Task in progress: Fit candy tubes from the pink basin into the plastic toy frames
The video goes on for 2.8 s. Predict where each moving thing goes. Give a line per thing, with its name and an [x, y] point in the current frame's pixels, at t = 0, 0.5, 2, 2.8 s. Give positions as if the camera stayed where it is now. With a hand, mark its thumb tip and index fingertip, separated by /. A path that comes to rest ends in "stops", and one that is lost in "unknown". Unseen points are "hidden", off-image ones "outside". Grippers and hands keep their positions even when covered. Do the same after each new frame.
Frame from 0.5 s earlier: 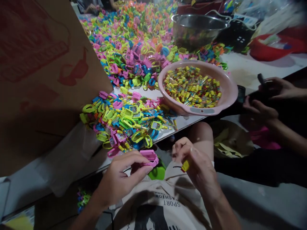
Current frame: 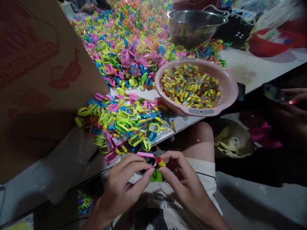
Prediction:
pink plastic toy frame: [147, 159] [147, 155] [156, 123] [163, 149]
candy tube with yellow cap: [161, 163] [160, 161] hidden [175, 152]
left hand: [148, 168]/[151, 171] [147, 163]/[152, 164] [169, 147]/[171, 140] [166, 152]/[165, 142]
right hand: [161, 166]/[158, 160] [160, 162]/[149, 162] [164, 124]/[161, 123] [174, 156]/[169, 155]

